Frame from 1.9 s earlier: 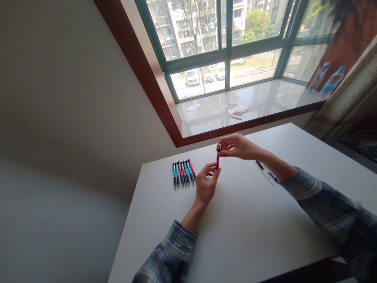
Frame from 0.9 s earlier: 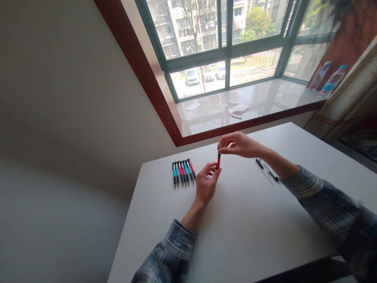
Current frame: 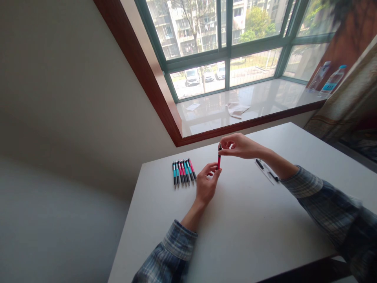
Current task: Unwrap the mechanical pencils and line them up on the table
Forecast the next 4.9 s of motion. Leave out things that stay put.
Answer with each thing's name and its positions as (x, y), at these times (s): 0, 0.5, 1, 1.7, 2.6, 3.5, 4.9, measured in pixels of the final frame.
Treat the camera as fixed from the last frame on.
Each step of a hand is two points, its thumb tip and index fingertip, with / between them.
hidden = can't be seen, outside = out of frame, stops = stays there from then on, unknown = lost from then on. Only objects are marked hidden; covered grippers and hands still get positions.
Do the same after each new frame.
pink mechanical pencil: (219, 160) (220, 160) (220, 160) (220, 160) (219, 160) (217, 159) (215, 149)
left hand: (221, 168)/(220, 165) (221, 168)/(221, 164) (222, 168)/(221, 164) (222, 168)/(222, 164) (222, 168)/(222, 165) (222, 169)/(219, 164) (211, 165)/(202, 154)
right hand: (219, 155)/(222, 152) (220, 155)/(219, 152) (220, 157)/(221, 154) (220, 159)/(219, 157) (219, 157)/(216, 156) (216, 154)/(218, 157) (219, 144)/(212, 144)

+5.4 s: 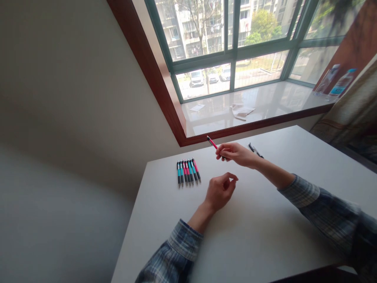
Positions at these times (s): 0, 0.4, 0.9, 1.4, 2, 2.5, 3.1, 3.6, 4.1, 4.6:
pink mechanical pencil: (216, 147) (213, 159) (201, 167) stops
small silver pencil tip: hidden (253, 141) (253, 141) (253, 141) (253, 141) (253, 141) (253, 141) (253, 141) (254, 133) (254, 132)
left hand: (234, 182)/(238, 183) (257, 207)/(258, 210) (272, 233)/(262, 233) (276, 229)/(268, 231) (308, 223)/(308, 229) (297, 204)/(305, 203) (267, 193)/(275, 188) (269, 166)/(268, 164) (272, 134)/(264, 126) (273, 136)/(268, 129)
right hand: (219, 152)/(218, 155) (215, 162)/(213, 158) (200, 171)/(199, 168) (219, 170)/(215, 168) (326, 258)/(318, 254) (317, 263)/(312, 262) (286, 134)/(282, 135) (264, 134)/(262, 133) (271, 123)/(267, 125) (271, 122)/(268, 125)

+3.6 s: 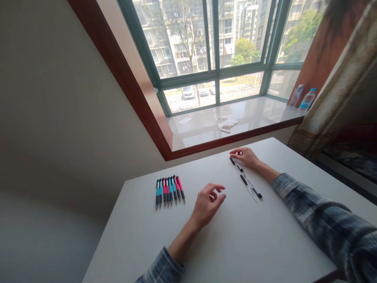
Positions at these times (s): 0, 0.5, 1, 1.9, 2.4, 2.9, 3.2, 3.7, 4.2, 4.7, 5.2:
black pencil grip section: (233, 162) (233, 162) (230, 158) (198, 187) (201, 190) stops
small silver pencil tip: (230, 156) (233, 149) (233, 148) (209, 181) (209, 187) stops
left hand: (225, 193)/(227, 189) (239, 155)/(232, 146) (240, 157)/(236, 150) (196, 185)/(198, 176) (204, 187)/(204, 185) (205, 187)/(205, 186) (206, 187)/(205, 185) (207, 187)/(207, 185) stops
right hand: (231, 155)/(231, 154) (238, 144)/(236, 145) (238, 143)/(237, 145) (208, 174)/(206, 174) (209, 183)/(207, 183) (210, 183)/(207, 184) (210, 182)/(209, 186) (210, 185)/(209, 188) (211, 185)/(210, 189) (212, 183)/(215, 196) (211, 184)/(210, 183)

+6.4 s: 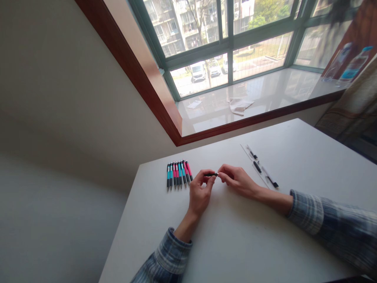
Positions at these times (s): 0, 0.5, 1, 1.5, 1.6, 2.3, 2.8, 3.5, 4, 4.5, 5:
black pencil grip section: (211, 175) (214, 173) (215, 174) (214, 175) (211, 174) (209, 187) (210, 188) (209, 188) (216, 187) (204, 184) (206, 184)
small silver pencil tip: (217, 174) (219, 173) (220, 174) (218, 176) (215, 178) (211, 194) (212, 196) (214, 192) (220, 194) hidden hidden
white pencil barrel with black clip: (252, 153) (252, 153) (252, 153) (252, 153) (252, 153) (252, 153) (252, 153) (241, 159) (206, 179) (202, 178) (203, 177)
left hand: (216, 177)/(215, 174) (214, 174)/(211, 172) (215, 176)/(212, 174) (213, 176)/(210, 172) (209, 174)/(207, 169) (212, 184)/(211, 179) (212, 185)/(212, 180) (206, 185)/(208, 183) (217, 185)/(219, 188) (207, 183)/(204, 191) (209, 184)/(207, 191)
right hand: (220, 174)/(221, 180) (220, 174)/(221, 180) (221, 174)/(224, 182) (219, 176)/(222, 186) (216, 179)/(218, 190) (244, 148)/(245, 149) (242, 152)/(242, 152) (234, 152)/(234, 153) (202, 168)/(203, 169) (207, 153)/(206, 154) (204, 169)/(204, 166)

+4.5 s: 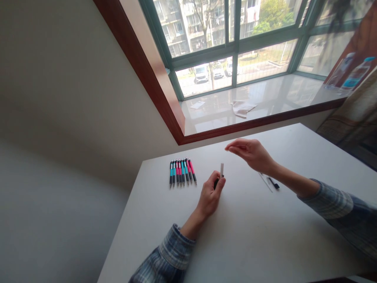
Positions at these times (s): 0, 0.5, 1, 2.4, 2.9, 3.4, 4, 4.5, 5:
white pencil barrel with black clip: (221, 173) (224, 172) (222, 174) (227, 178) (228, 178) (230, 176) (229, 174) (216, 170) (215, 171)
thin pencil refill tube: (253, 155) (253, 155) (253, 155) (253, 155) (251, 155) (248, 155) (245, 157) (231, 162) (223, 166)
left hand: (226, 178)/(222, 186) (228, 179)/(224, 186) (226, 179)/(226, 182) (231, 183)/(228, 189) (232, 184)/(228, 189) (233, 183)/(230, 188) (233, 181)/(229, 186) (223, 176)/(222, 180) (225, 172)/(225, 173)
right hand: (229, 150)/(226, 151) (226, 164)/(225, 162) (234, 151)/(230, 150) (257, 155)/(254, 153) (251, 154)/(250, 154) (251, 155)/(251, 157) (251, 156)/(251, 160) (232, 163)/(235, 168) (224, 167)/(228, 174)

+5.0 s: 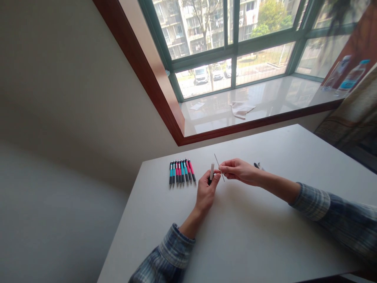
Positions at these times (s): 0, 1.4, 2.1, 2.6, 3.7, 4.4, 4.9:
white pencil barrel with black clip: (211, 172) (192, 174) (194, 173) (195, 173) (216, 176) (217, 178) (219, 176)
thin pencil refill tube: (220, 167) (214, 170) (217, 171) (220, 174) (216, 155) (214, 167) (216, 166)
left hand: (221, 174)/(222, 174) (207, 170)/(205, 171) (209, 170)/(208, 171) (210, 171)/(209, 171) (219, 179)/(223, 186) (223, 180)/(227, 185) (221, 178)/(226, 182)
right hand: (220, 169)/(224, 175) (229, 168)/(225, 171) (228, 171)/(224, 173) (225, 176)/(222, 178) (220, 158)/(220, 155) (217, 174)/(216, 173) (219, 172)/(217, 170)

